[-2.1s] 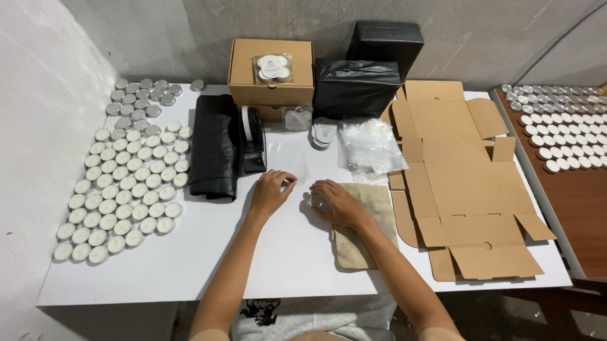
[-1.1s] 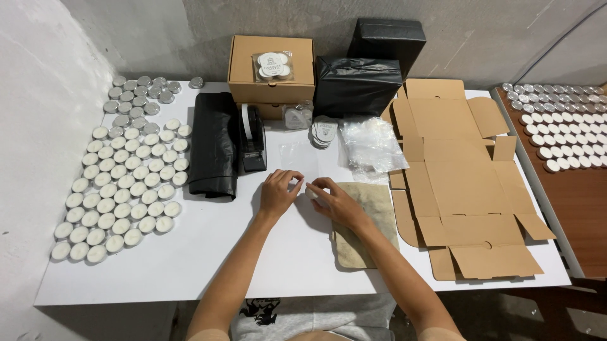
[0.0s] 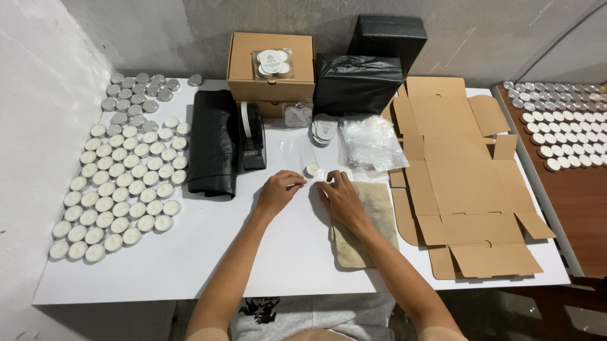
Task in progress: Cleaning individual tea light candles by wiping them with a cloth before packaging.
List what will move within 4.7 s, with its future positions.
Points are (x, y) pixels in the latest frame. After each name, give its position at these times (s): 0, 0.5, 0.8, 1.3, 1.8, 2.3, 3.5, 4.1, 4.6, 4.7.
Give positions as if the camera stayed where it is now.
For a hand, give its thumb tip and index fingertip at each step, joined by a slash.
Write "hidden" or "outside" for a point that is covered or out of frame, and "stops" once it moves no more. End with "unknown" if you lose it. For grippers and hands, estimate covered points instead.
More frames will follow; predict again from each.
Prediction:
small clear plastic bag: (298, 161) (302, 167) (302, 171) (303, 170) (303, 172) stops
left hand: (299, 185)/(304, 182) (305, 191)/(296, 169) (305, 194)/(294, 168) (306, 196)/(293, 171) (307, 195)/(291, 172) (308, 197)/(291, 172) (312, 200)/(292, 172) (312, 199)/(291, 170) stops
right hand: (323, 190)/(317, 186) (320, 188)/(324, 180) (313, 187)/(326, 168) (314, 176)/(326, 156) (309, 176)/(325, 160) (311, 174)/(322, 154) (309, 165)/(323, 148) (321, 176)/(319, 172) (322, 174)/(322, 163) (321, 174)/(321, 162)

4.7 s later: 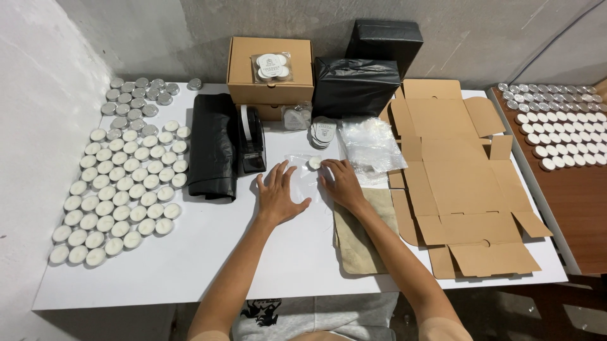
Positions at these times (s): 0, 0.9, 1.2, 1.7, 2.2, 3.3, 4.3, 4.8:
white tea light candle: (315, 163) (309, 163) (308, 162) (309, 163) (299, 154) stops
white tea light candle: (179, 180) (179, 180) (179, 180) (179, 180) (175, 181) (224, 190) (308, 188) (334, 201)
small clear plastic bag: (304, 177) (303, 177) (304, 177) (307, 177) (295, 166) stops
beige wiping cloth: (366, 231) (366, 231) (366, 231) (366, 231) (366, 231) (367, 232) (349, 216) (347, 214)
left hand: (310, 200)/(294, 169) (310, 194)/(296, 164) (310, 193)/(295, 165) (314, 190)/(297, 161) (182, 194)/(178, 182) (232, 196)/(225, 182) (313, 197)/(311, 180) (338, 217)/(333, 183)
right hand: (321, 176)/(320, 163) (318, 178)/(318, 161) (316, 180)/(313, 161) (316, 179)/(311, 162) (313, 179)/(315, 156) (358, 214)/(355, 193) (350, 203)/(350, 179) (342, 206)/(347, 185)

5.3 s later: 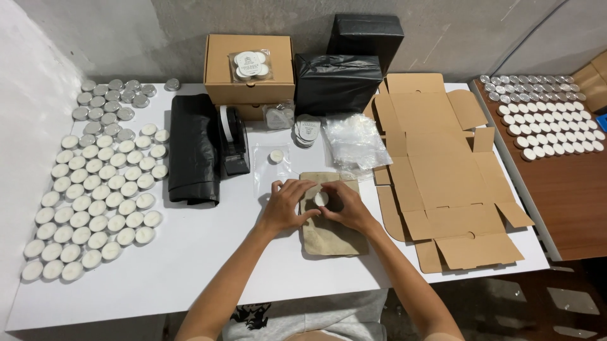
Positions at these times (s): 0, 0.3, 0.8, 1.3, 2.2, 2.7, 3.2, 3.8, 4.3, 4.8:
white tea light candle: (322, 199) (315, 197) (313, 199) (313, 194) (309, 193) (302, 189) stops
beige wiping cloth: (333, 214) (333, 214) (326, 223) (333, 210) (324, 212) (315, 203) (315, 199) (316, 198) (313, 199) (315, 194)
left hand: (322, 212)/(316, 183) (314, 206)/(316, 185) (318, 208)/(316, 191) (314, 201)/(315, 186) (313, 203)/(310, 183) (306, 198)/(301, 178) (307, 199)/(304, 179) (306, 197)/(303, 176) (301, 192)/(302, 173) (302, 193)/(303, 173)
right hand: (321, 208)/(321, 183) (318, 208)/(322, 181) (342, 208)/(363, 177) (347, 195)/(356, 169) (321, 197)/(321, 183) (315, 199)/(310, 187) (320, 190)/(314, 184) (317, 192)/(310, 188) (313, 190)/(308, 190) (314, 190)/(313, 195)

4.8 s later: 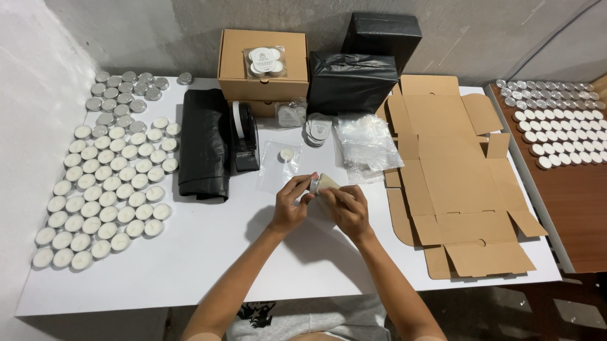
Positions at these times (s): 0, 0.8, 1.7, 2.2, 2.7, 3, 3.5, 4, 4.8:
beige wiping cloth: (327, 193) (327, 192) (334, 187) (326, 194) (331, 192) (329, 191) (335, 179) (334, 186) (328, 200)
left hand: (314, 192)/(315, 172) (314, 194)/(315, 174) (320, 199)/(320, 184) (313, 198)/(313, 179) (315, 196)/(310, 179) (313, 195)/(308, 178) (314, 198)/(315, 180) (317, 199)/(319, 181) (318, 200)/(319, 184)
right hand: (327, 189)/(326, 194) (326, 190)/(327, 199) (329, 184)/(332, 194) (325, 197)/(323, 200) (324, 201)/(321, 203) (320, 201)/(317, 200) (325, 192)/(325, 196) stops

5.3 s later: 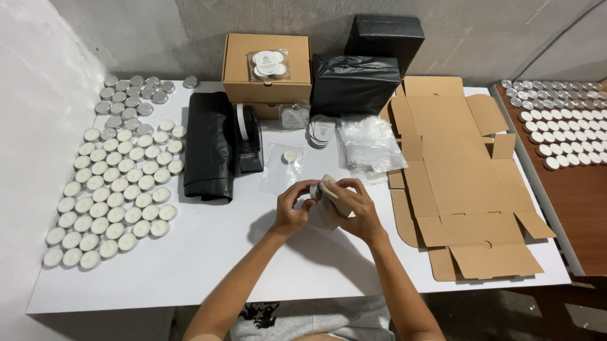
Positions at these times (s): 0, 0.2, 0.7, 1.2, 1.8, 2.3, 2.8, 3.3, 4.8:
beige wiping cloth: (332, 201) (331, 204) (336, 205) (336, 203) (336, 203) (336, 202) (346, 194) (342, 196) (341, 199)
right hand: (329, 202)/(326, 182) (324, 219)/(322, 190) (332, 200)/(326, 190) (337, 196)/(328, 188) (334, 194)/(327, 186) (334, 191)/(326, 186) (330, 192)/(323, 188) (336, 189)/(328, 183) (331, 196)/(322, 193)

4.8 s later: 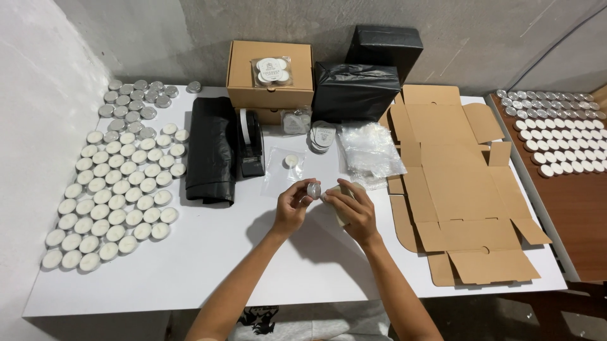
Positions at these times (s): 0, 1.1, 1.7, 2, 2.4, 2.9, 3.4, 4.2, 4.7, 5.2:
left hand: (316, 197)/(316, 182) (320, 201)/(325, 187) (314, 196)/(317, 182) (318, 199)/(319, 184) (322, 200)/(324, 185) (321, 200)/(323, 185) (317, 198)/(320, 182) (317, 198)/(321, 182) (324, 206)/(327, 189) (315, 201)/(319, 187)

